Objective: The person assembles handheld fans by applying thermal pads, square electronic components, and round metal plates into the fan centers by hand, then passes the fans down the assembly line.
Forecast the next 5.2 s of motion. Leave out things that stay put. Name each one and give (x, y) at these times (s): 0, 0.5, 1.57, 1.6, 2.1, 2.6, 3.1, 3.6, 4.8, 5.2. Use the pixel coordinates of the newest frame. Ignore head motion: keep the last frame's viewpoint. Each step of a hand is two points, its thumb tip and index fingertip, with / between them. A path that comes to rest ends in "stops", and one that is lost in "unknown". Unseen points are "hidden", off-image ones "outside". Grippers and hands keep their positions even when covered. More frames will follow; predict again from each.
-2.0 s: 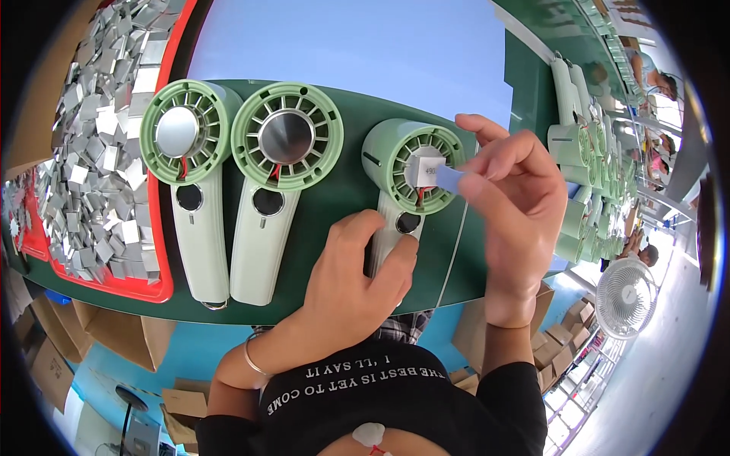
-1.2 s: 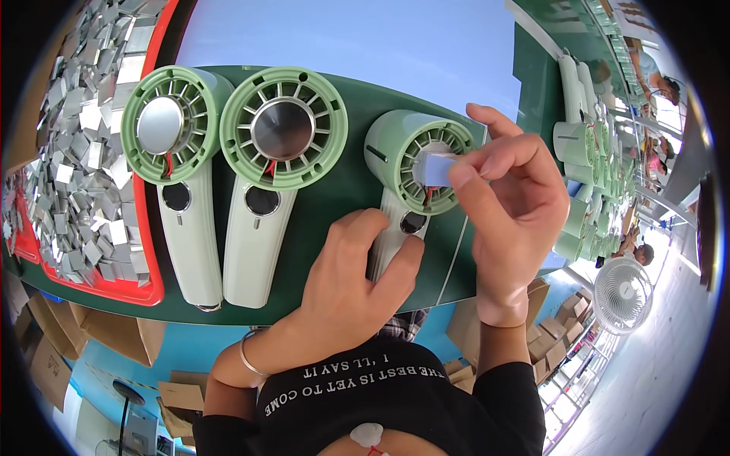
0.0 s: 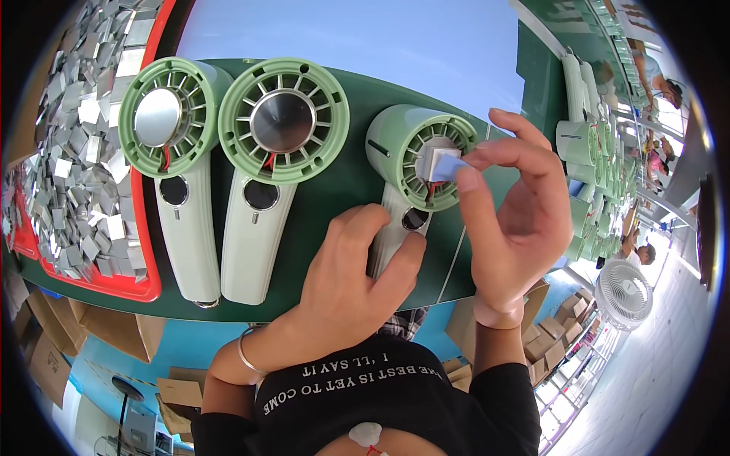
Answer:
blue square thermal pad: (448, 168) (437, 178) (451, 163) (456, 161) (433, 172) (444, 165) (446, 165) (445, 166) (441, 161) (441, 161)
right hand: (465, 180)/(479, 153) (456, 187)/(475, 158) (467, 166)/(488, 128) (472, 165)/(493, 127) (456, 175)/(470, 134) (465, 166)/(481, 126) (465, 166)/(486, 124) (467, 167)/(486, 127) (507, 143)/(509, 129) (491, 131)/(498, 118)

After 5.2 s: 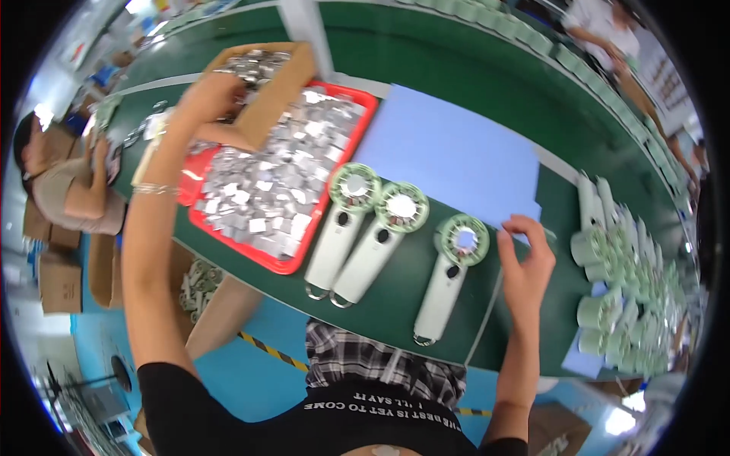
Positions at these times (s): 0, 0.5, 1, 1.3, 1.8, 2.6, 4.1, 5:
round shiny metal cap: hidden hidden (453, 285) (478, 272) (476, 246) stops
left hand: (231, 105)/(237, 93) (399, 294)/(419, 267) (441, 305)/(451, 287) (446, 304)/(449, 271) (454, 322)/(446, 276) stops
right hand: (504, 234)/(509, 227) (452, 319)/(464, 286) (457, 319)/(464, 287) (474, 291)/(485, 259) (478, 262)/(480, 233) (471, 262)/(477, 236) (481, 262)/(484, 218) (483, 263)/(485, 220)

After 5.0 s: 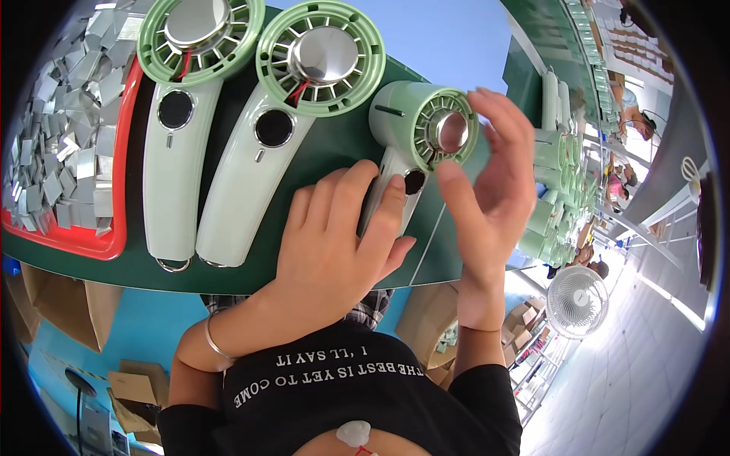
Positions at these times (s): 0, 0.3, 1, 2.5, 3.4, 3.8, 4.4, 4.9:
green handheld fan: (411, 179) (411, 179) (394, 174) (357, 152) (389, 173) stops
green handheld fan: hidden hidden hidden (508, 218) (469, 210) (473, 205) stops
round shiny metal cap: (449, 131) (449, 132) (405, 118) (390, 96) (431, 107) stops
left hand: (390, 238)/(399, 183) (387, 238)/(394, 185) (369, 222)/(371, 166) (354, 254)/(358, 215) (348, 265)/(359, 241) unknown
right hand: (450, 162)/(474, 100) (447, 152)/(456, 112) (499, 133)/(548, 114) (467, 164)/(482, 72) (481, 159)/(475, 70) (496, 143)/(474, 81) (499, 127)/(496, 93) (475, 191)/(486, 124)

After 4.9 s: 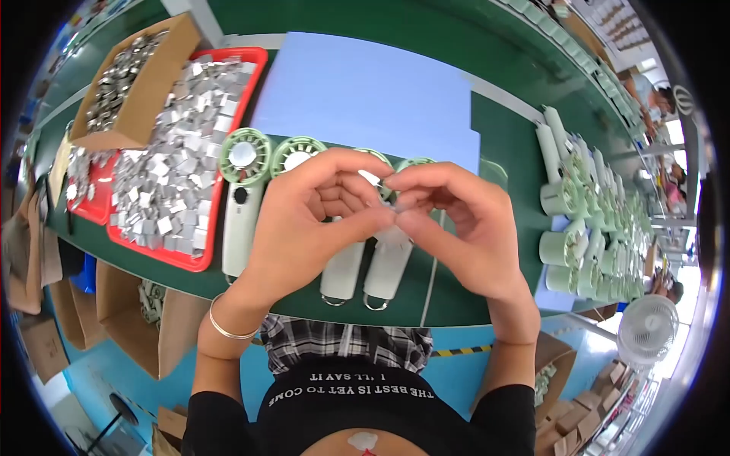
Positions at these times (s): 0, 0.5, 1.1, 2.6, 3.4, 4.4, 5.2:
toothed round metal plate: (394, 228) (434, 193) (424, 193) (428, 188) stops
left hand: (383, 219)/(384, 170) (401, 199)/(410, 150) (412, 275)/(419, 268) (404, 281)/(410, 270) stops
right hand: (408, 225)/(395, 179) (433, 213)/(428, 177) (440, 195)/(442, 184) (424, 195)/(438, 163) (420, 190)/(427, 162) (446, 211)/(447, 181) (447, 199)/(447, 181)

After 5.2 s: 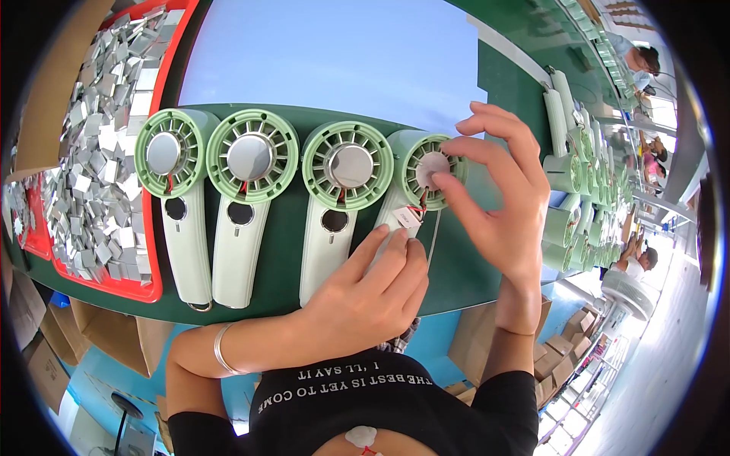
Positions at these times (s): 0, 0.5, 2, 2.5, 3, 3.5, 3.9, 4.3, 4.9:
blue square thermal pad: hidden (478, 98) (478, 98) (467, 170) (430, 181) (432, 175) stops
left hand: (397, 278)/(402, 263) (407, 295)/(411, 270) (407, 296)/(412, 269) (408, 292)/(412, 268) stops
right hand: (447, 177)/(451, 155) (499, 107)/(499, 97) (483, 100)/(494, 101) (479, 167)/(504, 170) (440, 182)/(468, 189) (444, 178)/(468, 187) (446, 177)/(469, 187) (447, 178)/(470, 189) (450, 178)/(466, 196)

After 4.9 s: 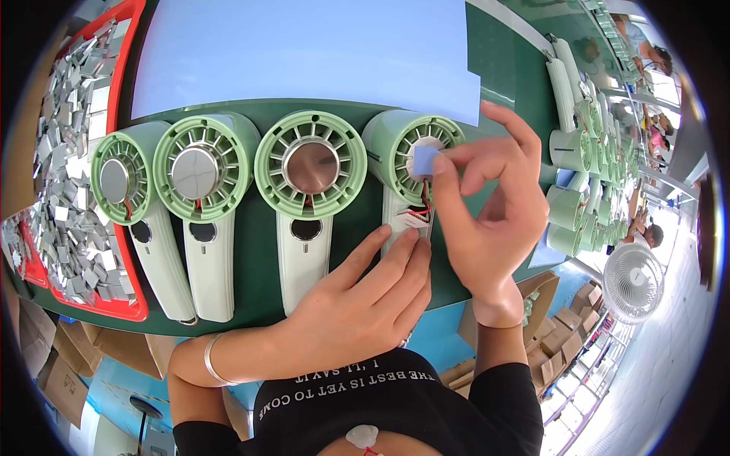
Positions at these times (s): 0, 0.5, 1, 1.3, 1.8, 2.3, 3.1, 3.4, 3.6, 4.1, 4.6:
small square metal block: hidden hidden hidden hidden hidden (48, 244) (399, 282) (404, 267) (454, 190) (437, 157) (434, 156)
left hand: (409, 289)/(412, 265) (408, 289)/(415, 261) (324, 288)/(330, 279) (32, 267)/(23, 259) (38, 229)/(32, 218) (54, 241)/(47, 225) (376, 289)/(403, 247) (387, 282)/(418, 231) (403, 297)/(430, 286) (408, 290)/(411, 277) (410, 290)/(414, 275)
right hand: (444, 162)/(463, 183) (455, 163)/(467, 152) (492, 136)/(499, 114) (474, 133)/(477, 113) (478, 129)/(480, 113) (475, 133)/(474, 116) (420, 282)/(416, 271) (422, 275)/(425, 264) (451, 205)/(461, 179) (446, 172)/(444, 143) (445, 176)/(444, 140)

